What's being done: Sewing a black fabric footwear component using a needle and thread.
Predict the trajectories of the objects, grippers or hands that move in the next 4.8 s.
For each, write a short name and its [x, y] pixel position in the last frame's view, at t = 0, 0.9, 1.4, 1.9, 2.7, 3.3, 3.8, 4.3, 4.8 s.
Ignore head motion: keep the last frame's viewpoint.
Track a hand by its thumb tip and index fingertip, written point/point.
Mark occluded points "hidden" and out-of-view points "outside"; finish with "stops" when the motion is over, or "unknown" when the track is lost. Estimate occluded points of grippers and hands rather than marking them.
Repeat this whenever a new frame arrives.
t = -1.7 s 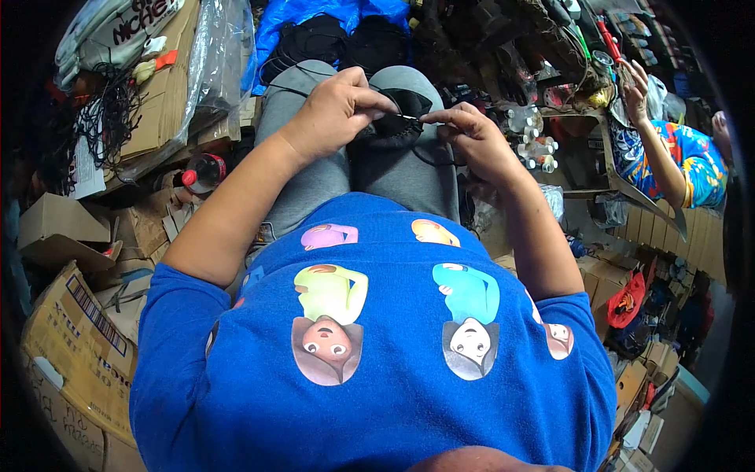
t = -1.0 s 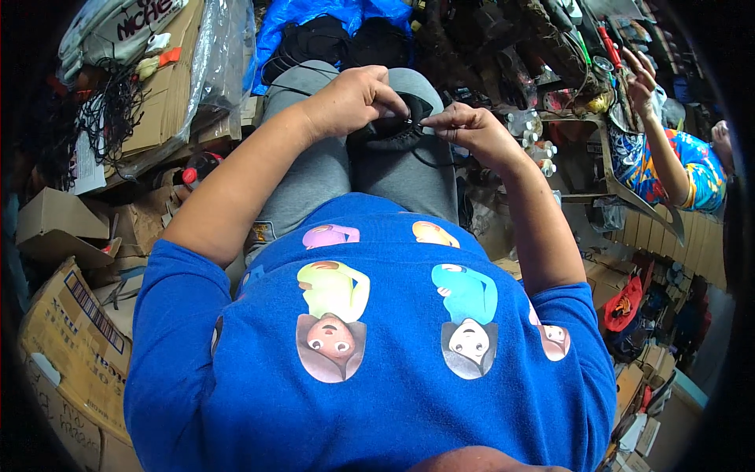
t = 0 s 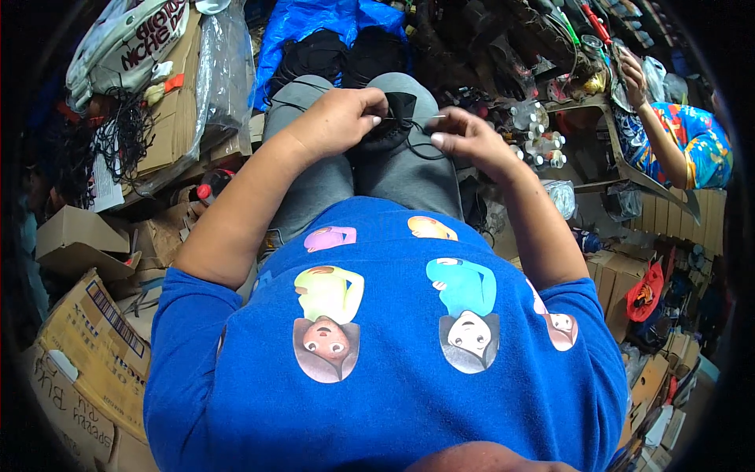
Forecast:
long black thread: [419, 144] [389, 119] [381, 114] [372, 109] [419, 131] [425, 147] [416, 121] [411, 119] [399, 121]
left hand: [379, 122]/[380, 115] [311, 119]/[326, 114] [367, 138]/[370, 144] [92, 99]/[88, 88] [401, 121]/[405, 114] [394, 128]/[417, 124] [387, 123]/[385, 97] [320, 46]/[317, 85] [318, 63]/[324, 59]
right hand: [432, 137]/[432, 132] [447, 124]/[442, 120] [403, 99]/[398, 108] [569, 214]/[568, 211] [430, 125]/[422, 117] [440, 141]/[423, 137] [429, 122]/[423, 124] [483, 81]/[474, 101] [493, 137]/[488, 124]

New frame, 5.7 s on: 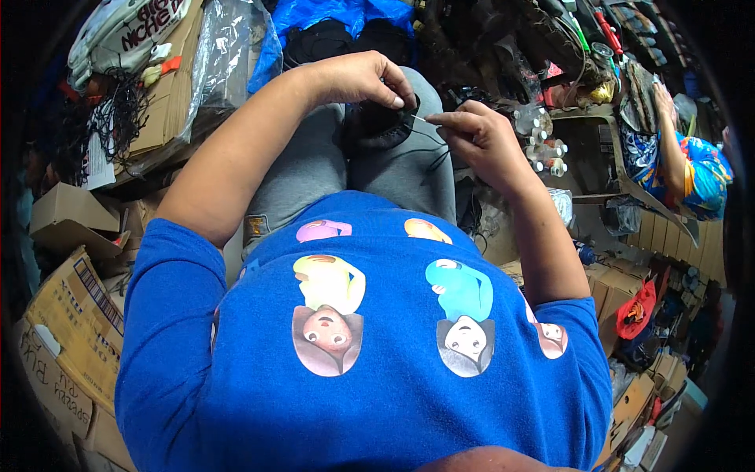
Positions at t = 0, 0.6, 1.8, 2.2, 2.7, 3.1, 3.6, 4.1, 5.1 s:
long black thread: [427, 147] [433, 150] [430, 145] [435, 147] [434, 152] [434, 161] [437, 159] [435, 156] [439, 144]
silver sewing needle: [419, 118] [418, 116] [418, 114] [417, 117] [416, 119] [395, 116] [401, 117] [403, 117] hidden
left hand: [401, 109]/[411, 105] [405, 108]/[416, 106] [400, 108]/[419, 108] [399, 111]/[416, 107] [399, 113]/[416, 106] [356, 86]/[388, 73] [355, 128]/[371, 116] [365, 120]/[380, 111] [377, 119]/[379, 111]
right hand: [445, 136]/[434, 119] [442, 126]/[428, 113] [443, 119]/[431, 115] [440, 127]/[426, 116] [434, 127]/[422, 118] [424, 130]/[421, 118] [442, 137]/[417, 120] [444, 124]/[419, 116] [416, 116]/[422, 113]

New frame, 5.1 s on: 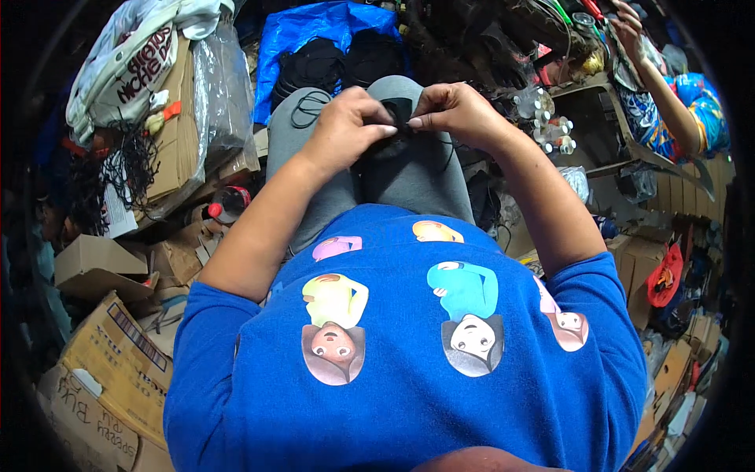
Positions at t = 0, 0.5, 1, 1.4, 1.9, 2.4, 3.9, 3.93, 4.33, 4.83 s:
black fabric shoe upper: [392, 127] [393, 128] [388, 130] [378, 130] [378, 130] [378, 130] [383, 150] [383, 150] [381, 135] [369, 135]
long black thread: [446, 146] [426, 139] [416, 132] [375, 125] [359, 127] [359, 112] [429, 141] [429, 141] [418, 127] [411, 109]
left hand: [382, 132]/[382, 124] [382, 131]/[385, 124] [377, 129]/[383, 121] [277, 160]/[284, 151] [290, 161]/[290, 154] [104, 112]/[97, 92] [393, 134]/[411, 124] [392, 134]/[411, 124] [372, 135]/[367, 107] [317, 67]/[351, 76]
right hand: [419, 123]/[424, 119] [448, 158]/[453, 152] [427, 115]/[421, 113] [480, 120]/[477, 115] [433, 135]/[425, 127] [557, 174]/[551, 166] [436, 127]/[423, 130] [434, 126]/[423, 131] [434, 113]/[425, 112] [473, 62]/[442, 67]

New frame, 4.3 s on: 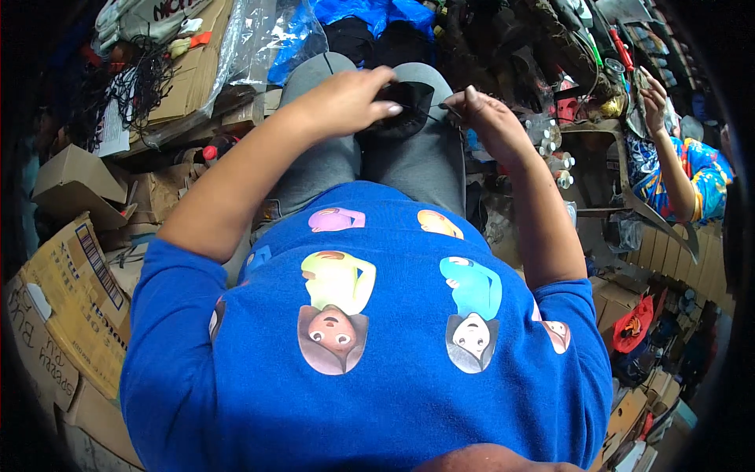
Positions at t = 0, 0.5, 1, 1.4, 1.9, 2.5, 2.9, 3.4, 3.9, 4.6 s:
black fabric shoe upper: [401, 112] [390, 108] [390, 108] [412, 111] [421, 114] [410, 124] [408, 115] stops
long black thread: [434, 118] [434, 97] [389, 97] [322, 80] [337, 82] [346, 68] [451, 135] [448, 136] [453, 135] [447, 130]
silver sewing needle: hidden hidden hidden hidden hidden hidden [444, 117] [438, 115] [439, 118] [425, 114]
left hand: [389, 112]/[391, 85] [362, 29]/[391, 48] [303, 59]/[309, 51] [394, 145]/[406, 118] [402, 147]/[407, 127] [437, 115]/[436, 103] [427, 105]/[434, 102] [421, 107]/[433, 104] [423, 113]/[438, 109] [378, 80]/[410, 75]
right hand: [455, 107]/[446, 104] [503, 72]/[473, 69] [489, 146]/[484, 128] [427, 104]/[442, 95] [441, 98]/[436, 113] [452, 138]/[460, 147] [463, 132]/[457, 121] [456, 132]/[449, 120] [457, 130]/[446, 120] [448, 137]/[440, 118]

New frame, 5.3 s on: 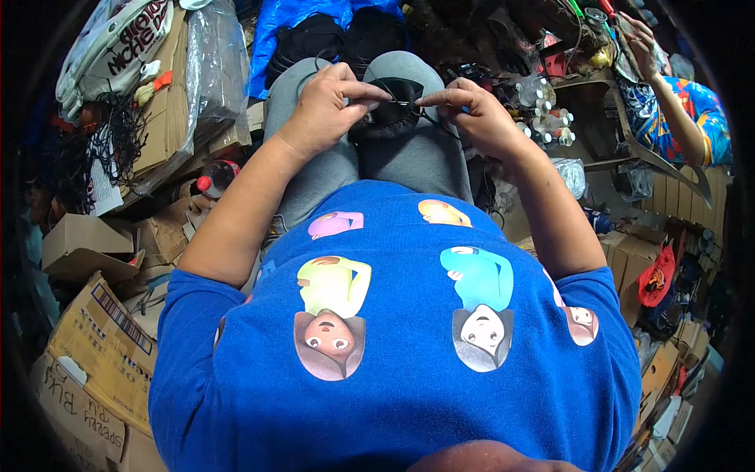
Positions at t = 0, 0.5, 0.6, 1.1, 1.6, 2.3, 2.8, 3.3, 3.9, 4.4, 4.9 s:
long black thread: [436, 125] [438, 125] [439, 124] [449, 131] [425, 117] [398, 104] [378, 95] [368, 92] [438, 119] [428, 124] [431, 124]
silver sewing needle: [398, 103] [401, 104] hidden hidden hidden hidden hidden hidden [414, 98] [412, 105] hidden
left hand: [369, 108]/[384, 97] [375, 108]/[392, 99] [383, 106]/[399, 99] [398, 107]/[403, 95] [385, 105]/[385, 96] [350, 111]/[357, 103] [389, 112]/[401, 123] unknown
right hand: [449, 115]/[422, 103] [441, 114]/[418, 103] [436, 116]/[414, 103] [416, 113]/[416, 104] [448, 124]/[449, 123] [441, 102]/[435, 99] [439, 47]/[410, 59] [577, 177]/[575, 171] [433, 98]/[424, 88] [433, 117]/[423, 106] [425, 103]/[421, 102]

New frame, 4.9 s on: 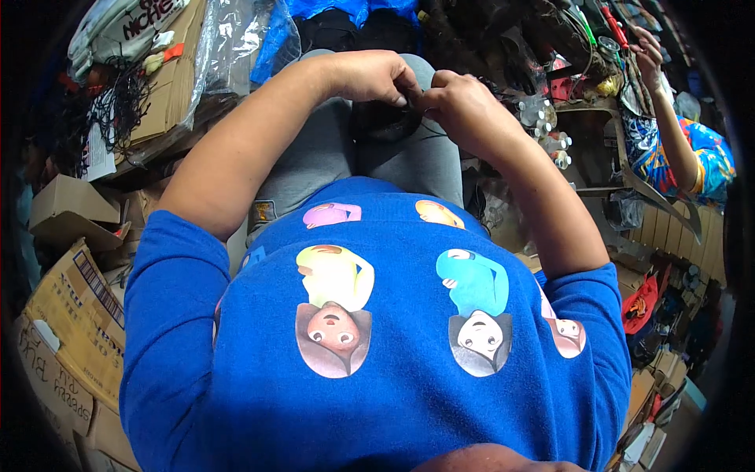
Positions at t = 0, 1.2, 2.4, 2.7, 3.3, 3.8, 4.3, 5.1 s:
long black thread: [432, 130] [369, 90] [400, 102] [440, 130] [408, 131] [429, 119] [425, 119] [450, 145]
left hand: [401, 108]/[415, 104] [296, 66]/[302, 54] [271, 44]/[275, 40] [361, 141]/[369, 107] [401, 92]/[401, 78] [407, 95]/[408, 93] [402, 99]/[415, 96] [396, 94]/[413, 89]
right hand: [428, 108]/[424, 107] [440, 158]/[440, 145] [510, 137]/[508, 127] [413, 95]/[409, 73] [412, 113]/[420, 123] [457, 128]/[451, 118] [446, 124]/[435, 111] [427, 120]/[422, 109]

